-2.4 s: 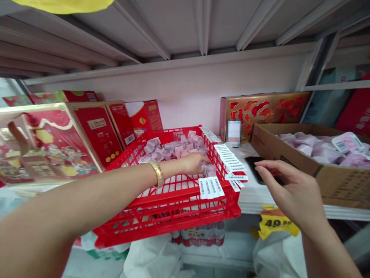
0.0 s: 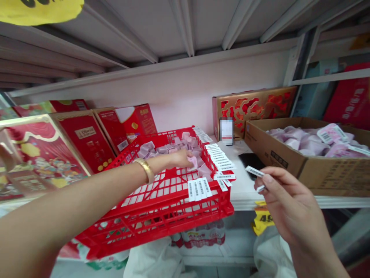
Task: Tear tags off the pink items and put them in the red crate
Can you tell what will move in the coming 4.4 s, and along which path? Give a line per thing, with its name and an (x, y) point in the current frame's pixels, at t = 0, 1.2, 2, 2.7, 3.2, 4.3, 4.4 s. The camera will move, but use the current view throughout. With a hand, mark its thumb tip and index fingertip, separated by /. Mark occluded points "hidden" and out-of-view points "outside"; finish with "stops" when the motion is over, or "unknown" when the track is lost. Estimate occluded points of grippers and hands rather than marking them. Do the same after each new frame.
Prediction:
pink jelly cup: (193, 162) (211, 153) (212, 157) (215, 161) (216, 162) (324, 148) (324, 148)
white printed label strip: (261, 188) (220, 149) (224, 151) (222, 152) (225, 155) hidden hidden
white printed label strip: (254, 171) hidden (226, 142) (225, 144) (229, 143) outside outside
left hand: (191, 167)/(191, 166) (217, 154)/(223, 149) (216, 153)/(224, 147) (216, 151)/(227, 151) (220, 158)/(229, 155) (267, 115)/(275, 109) (248, 114)/(256, 109)
right hand: (264, 175)/(261, 172) (223, 151)/(224, 153) (223, 155)/(225, 155) (228, 155)/(226, 158) (227, 158)/(228, 160) (344, 137)/(358, 124) (349, 138)/(365, 122)

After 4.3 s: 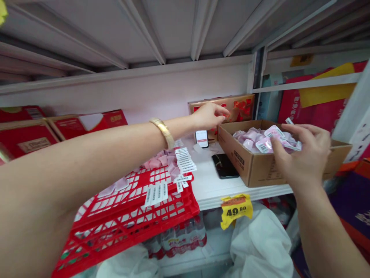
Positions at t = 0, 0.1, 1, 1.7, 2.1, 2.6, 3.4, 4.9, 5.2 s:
pink jelly cup: hidden hidden (173, 168) (160, 143) (171, 158) (168, 160) (168, 164) (230, 132) (253, 127)
white printed label strip: (290, 122) (287, 122) hidden (201, 167) (172, 157) (166, 155) (165, 157) (233, 128) hidden
left hand: (223, 122)/(230, 116) (208, 121)/(216, 116) (174, 172)/(177, 168) (160, 147)/(155, 139) (167, 167)/(174, 154) (164, 163)/(171, 156) (163, 162)/(170, 159) (224, 137)/(229, 125) (240, 120)/(243, 101)

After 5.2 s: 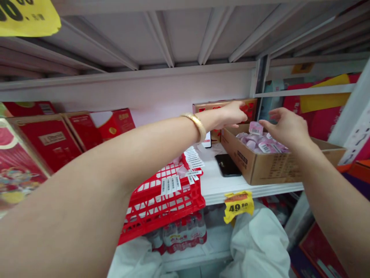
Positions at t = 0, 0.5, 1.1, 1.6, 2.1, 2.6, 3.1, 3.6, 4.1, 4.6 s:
pink jelly cup: hidden (182, 173) (182, 173) (176, 170) (175, 148) (181, 153) (185, 160) (186, 163) stops
white printed label strip: (194, 172) (194, 172) (194, 172) (194, 174) (217, 161) (204, 153) (189, 154) stops
left hand: (246, 122)/(249, 105) (174, 160)/(180, 154) (176, 179)/(180, 176) (176, 176)/(176, 169) (178, 143)/(177, 144) (182, 159)/(189, 148) (185, 165)/(190, 162) (185, 158)/(192, 162) (184, 157)/(192, 163) (183, 155)/(191, 162)
right hand: (260, 120)/(267, 117) (234, 158)/(233, 153) (210, 181)/(209, 174) (202, 176)/(199, 174) (218, 165)/(218, 166) (207, 155)/(210, 160) (197, 159)/(195, 159) (193, 161)/(192, 158) (188, 155)/(192, 159) (189, 154)/(193, 158)

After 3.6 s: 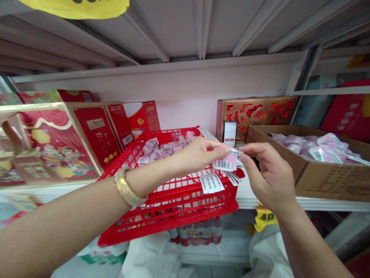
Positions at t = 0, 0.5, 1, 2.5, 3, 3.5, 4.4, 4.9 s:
pink jelly cup: (225, 159) (227, 158) (227, 159) (310, 139) stops
pink jelly cup: hidden hidden hidden hidden hidden (167, 168) (200, 150) (205, 150)
white printed label strip: (234, 151) (232, 149) (231, 149) (314, 132) stops
white printed label strip: hidden hidden hidden (235, 176) (235, 176) (235, 176) (247, 166) (219, 148)
left hand: (231, 154)/(235, 159) (230, 152)/(237, 160) (229, 149)/(237, 159) (245, 119)/(246, 112) (155, 171)/(162, 170) (164, 170)/(172, 168) (202, 156)/(206, 144) (213, 159)/(215, 151)
right hand: (241, 158)/(239, 154) (235, 151)/(237, 155) (237, 150)/(237, 155) (322, 138)/(341, 120) (273, 180)/(284, 164) (251, 194)/(250, 184) (251, 175)/(250, 168) (226, 156)/(225, 149)

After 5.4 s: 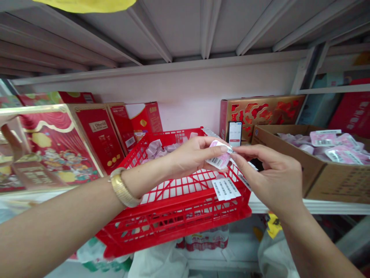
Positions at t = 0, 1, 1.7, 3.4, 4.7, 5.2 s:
pink jelly cup: (219, 155) (220, 156) (236, 155) hidden hidden hidden
pink jelly cup: hidden hidden hidden (201, 159) (223, 147) (221, 143)
white printed label strip: (229, 151) (230, 150) (245, 147) hidden hidden hidden
white printed label strip: (246, 182) (246, 182) (246, 182) (246, 182) (242, 178) (257, 170)
left hand: (231, 151)/(230, 153) (228, 151)/(232, 153) (250, 150)/(252, 151) (204, 174)/(212, 168) (224, 147)/(228, 143) (229, 153)/(224, 139)
right hand: (235, 156)/(231, 153) (234, 156)/(235, 163) (247, 150)/(250, 157) (303, 182)/(303, 177) (251, 188)/(249, 187) (263, 183)/(266, 179)

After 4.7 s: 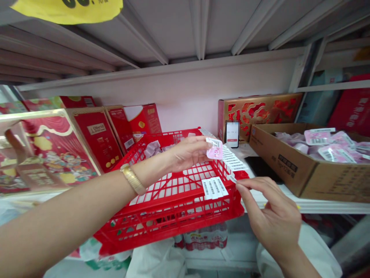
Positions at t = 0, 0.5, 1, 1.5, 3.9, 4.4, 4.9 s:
pink jelly cup: (214, 148) (210, 145) (212, 153) (216, 159) hidden hidden hidden
white printed label strip: (232, 178) (244, 171) (235, 165) (229, 159) hidden hidden hidden
left hand: (214, 148)/(219, 144) (217, 154)/(214, 141) (224, 157)/(222, 146) (230, 162)/(227, 157) (302, 112)/(306, 97) (185, 158)/(189, 154) (189, 164)/(191, 162)
right hand: (240, 189)/(237, 187) (250, 183)/(251, 179) (241, 178)/(241, 173) (234, 169)/(233, 165) outside (283, 170)/(283, 167) (237, 204)/(234, 197)

